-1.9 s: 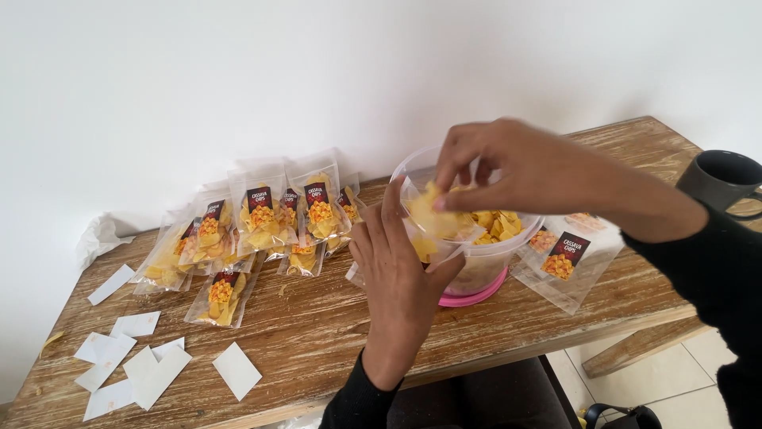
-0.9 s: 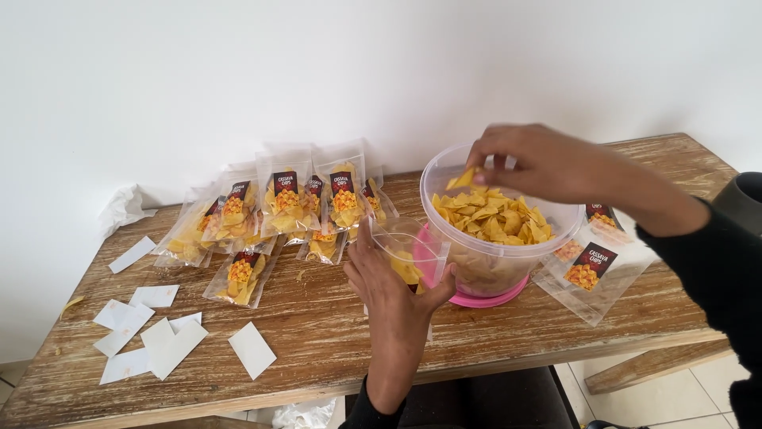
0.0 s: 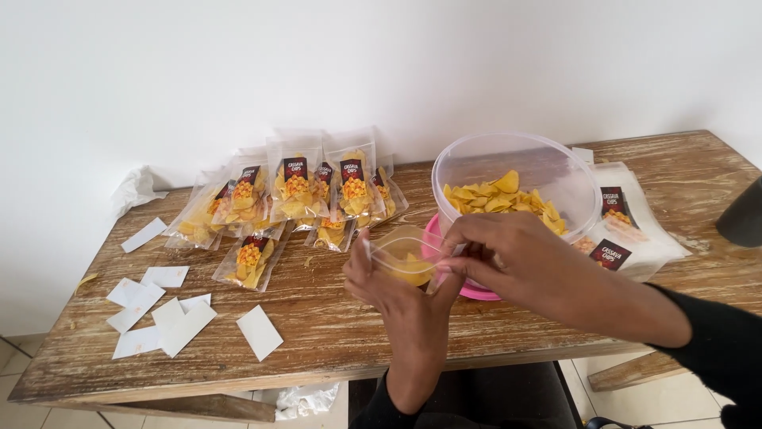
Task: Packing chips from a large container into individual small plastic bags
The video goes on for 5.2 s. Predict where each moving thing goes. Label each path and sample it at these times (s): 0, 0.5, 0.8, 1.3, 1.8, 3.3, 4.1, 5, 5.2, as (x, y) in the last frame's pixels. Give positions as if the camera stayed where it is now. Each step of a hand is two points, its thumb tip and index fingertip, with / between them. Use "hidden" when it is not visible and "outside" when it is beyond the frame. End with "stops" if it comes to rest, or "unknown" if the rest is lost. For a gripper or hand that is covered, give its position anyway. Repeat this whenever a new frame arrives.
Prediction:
clear labelled cassava chip zip bag: (407, 265) (415, 359) (406, 365) (372, 338) (302, 170) (319, 172) stops
clear labelled cassava chip zip bag: (608, 259) (608, 259) (608, 259) (608, 259) (608, 259) (608, 259) (641, 309) (524, 378) (514, 384)
left hand: (457, 259)/(365, 241) (412, 327)/(408, 320) (407, 328)/(405, 322) (327, 332)/(336, 321) (242, 118)/(256, 117) (566, 362)/(587, 358) (649, 355)/(557, 257) (525, 337)/(503, 340) (513, 342)/(497, 343)
right hand: (443, 266)/(447, 263) (427, 327)/(422, 322) (418, 331)/(411, 332) (379, 321)/(370, 313) (278, 141)/(315, 98) (649, 280)/(659, 257) (673, 356)/(732, 284) (547, 371)/(533, 371) (540, 372)/(528, 384)

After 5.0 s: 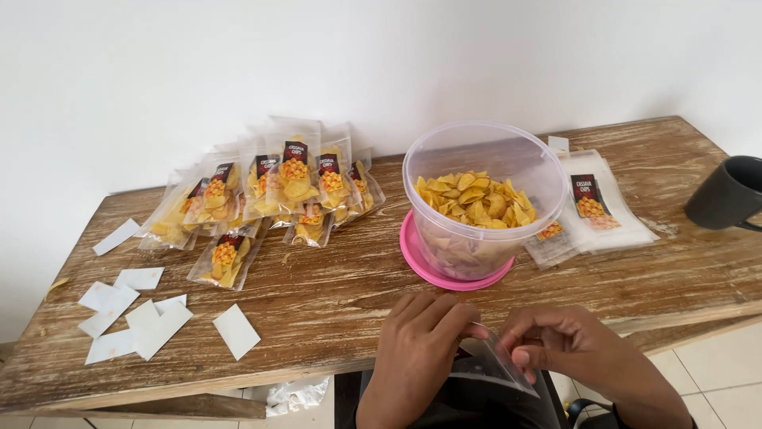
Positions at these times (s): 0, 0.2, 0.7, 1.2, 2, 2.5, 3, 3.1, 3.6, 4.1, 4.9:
clear labelled cassava chip zip bag: (491, 361) (481, 368) (477, 370) (481, 307) (430, 294) (434, 282) (376, 316) (371, 295) (407, 105) (412, 114) (401, 164)
handful of yellow chips: hidden hidden hidden hidden hidden hidden hidden hidden hidden (482, 213) (490, 111)
left hand: (491, 322)/(469, 325) (480, 327)/(464, 329) (478, 340)/(467, 329) (481, 351)/(468, 327) (447, 351)/(439, 378) (458, 334)/(456, 355) (459, 320)/(470, 294) (432, 274)/(436, 259) (441, 117)/(411, 63) (454, 125)/(421, 81) (479, 171)/(442, 116)
right hand: (513, 354)/(500, 355) (507, 355)/(496, 367) (499, 367)/(483, 346) (492, 354)/(481, 335) (476, 344)/(490, 357) (488, 383)/(479, 312) unknown

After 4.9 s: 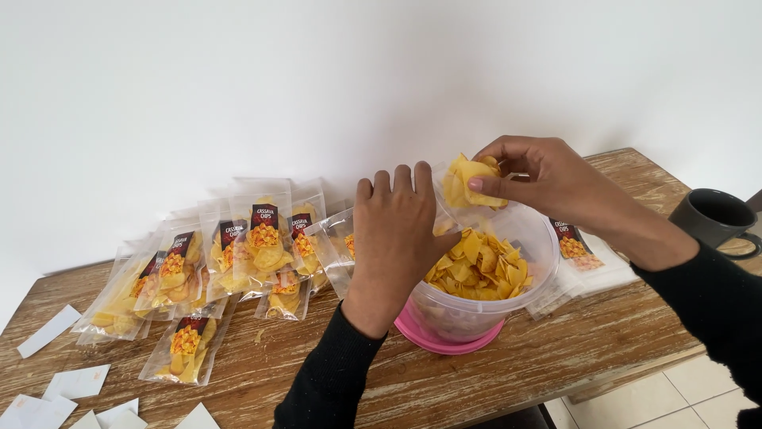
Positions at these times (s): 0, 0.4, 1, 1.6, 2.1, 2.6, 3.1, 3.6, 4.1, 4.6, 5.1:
clear labelled cassava chip zip bag: (379, 236) (378, 234) (381, 229) (387, 224) (384, 224) (410, 216) (412, 227) (359, 213) (356, 219) (362, 224) (368, 229)
handful of yellow chips: (472, 184) (477, 185) (477, 187) (478, 193) (455, 187) hidden hidden hidden hidden hidden hidden
left hand: (463, 237)/(418, 186) (464, 236)/(425, 182) (472, 236)/(431, 172) (484, 231)/(440, 158) (481, 209)/(427, 153) (492, 212)/(443, 162) (479, 244)/(464, 184) (427, 228)/(384, 160) (415, 231)/(382, 169) (426, 237)/(392, 173) (441, 243)/(402, 182)
right hand: (471, 184)/(466, 179) (475, 179)/(469, 153) (476, 191)/(476, 179) (486, 184)/(482, 175) (491, 175)/(469, 163) (507, 161)/(462, 147) (467, 288)/(476, 256) (448, 201)/(433, 194) (451, 293)/(411, 244) (469, 299)/(419, 274) (463, 296)/(448, 281)

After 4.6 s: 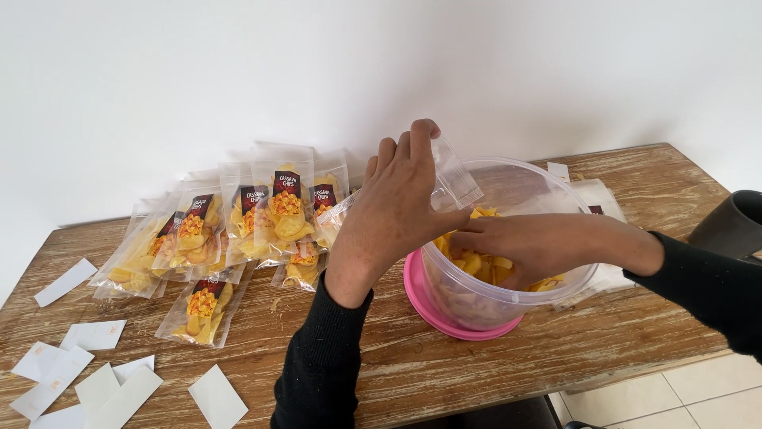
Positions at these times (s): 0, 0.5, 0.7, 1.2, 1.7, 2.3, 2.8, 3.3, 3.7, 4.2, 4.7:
clear labelled cassava chip zip bag: (402, 199) (409, 205) (410, 205) (408, 221) (415, 219) (421, 221) (409, 216) (411, 209) (434, 196) (453, 202) (400, 187)
handful of yellow chips: hidden (494, 260) (506, 249) (539, 163) (526, 176) (529, 182) (501, 202) (493, 183) (495, 175) hidden hidden
left hand: (470, 218)/(440, 147) (486, 226)/(450, 157) (481, 228)/(455, 160) (497, 236)/(481, 147) (509, 230)/(498, 143) (523, 235)/(511, 151) (500, 244)/(493, 158) (504, 223)/(493, 131) (510, 220)/(490, 127) (534, 236)/(522, 141) (472, 213)/(452, 122)
right hand: (503, 286)/(450, 257) (496, 283)/(480, 266) (508, 257)/(495, 249) (545, 175)/(547, 164) (550, 181)/(526, 175) (546, 177)/(546, 175) (551, 220)/(519, 211) (506, 182)/(508, 182) (571, 183)/(516, 157) (563, 215)/(499, 213) (505, 227)/(477, 207)

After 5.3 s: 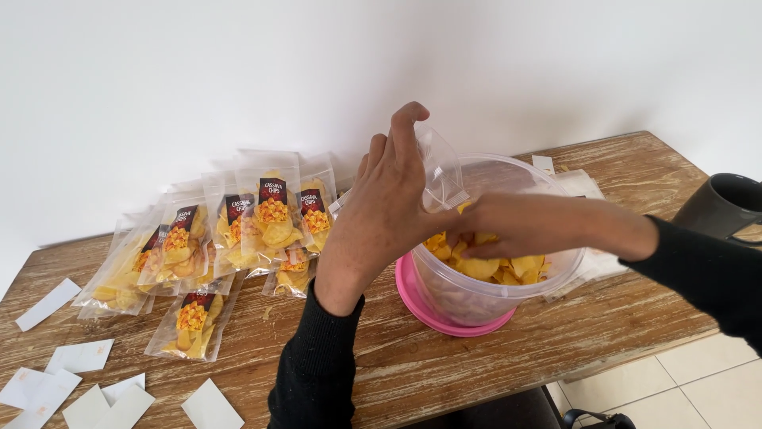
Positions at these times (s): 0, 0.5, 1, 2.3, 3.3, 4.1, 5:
clear labelled cassava chip zip bag: (399, 193) (399, 215) (407, 211) (445, 230) (412, 208) (449, 247) (392, 399)
handful of yellow chips: (479, 247) (499, 172) (478, 173) hidden hidden hidden hidden
left hand: (478, 213)/(432, 127) (480, 225)/(468, 145) (486, 221)/(458, 144) (520, 246)/(490, 162) (467, 208)/(428, 127) (509, 262)/(434, 160) (398, 388)/(390, 376)
right hand: (462, 258)/(449, 254) (489, 178)/(478, 167) (518, 200)/(478, 146) (556, 178)/(490, 203) (484, 206)/(501, 216) (497, 222)/(487, 226) (428, 387)/(423, 379)

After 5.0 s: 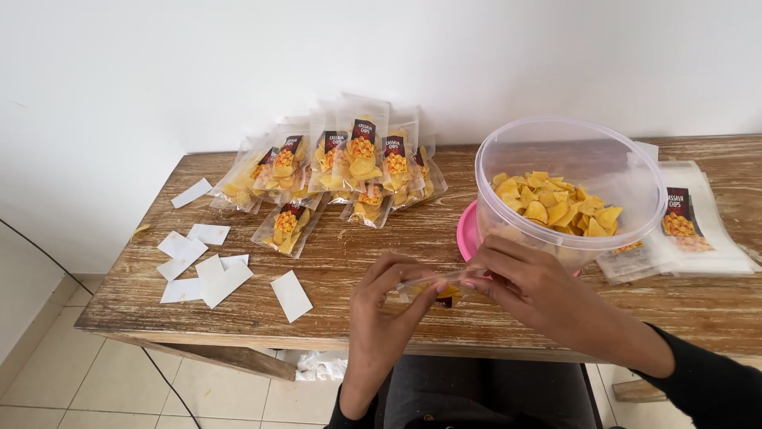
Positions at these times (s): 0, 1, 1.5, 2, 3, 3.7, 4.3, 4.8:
clear labelled cassava chip zip bag: (435, 290) (420, 338) (328, 240) (279, 108) (265, 150) (263, 169) stops
clear labelled cassava chip zip bag: (625, 247) (625, 247) (625, 247) (625, 247) (625, 247) (625, 247) (625, 247) (733, 259)
left hand: (442, 283)/(437, 273) (380, 311)/(380, 298) (312, 275)/(298, 251) (314, 253)/(258, 204) (282, 138)/(271, 135) (272, 186)/(255, 169) (648, 315)/(675, 277) (744, 292)/(733, 287)
right hand: (467, 287)/(464, 284) (436, 298)/(427, 308) (339, 266)/(348, 219) (275, 121)/(284, 87) (306, 150)/(317, 133) (421, 198)/(411, 148) (690, 254)/(692, 227) outside

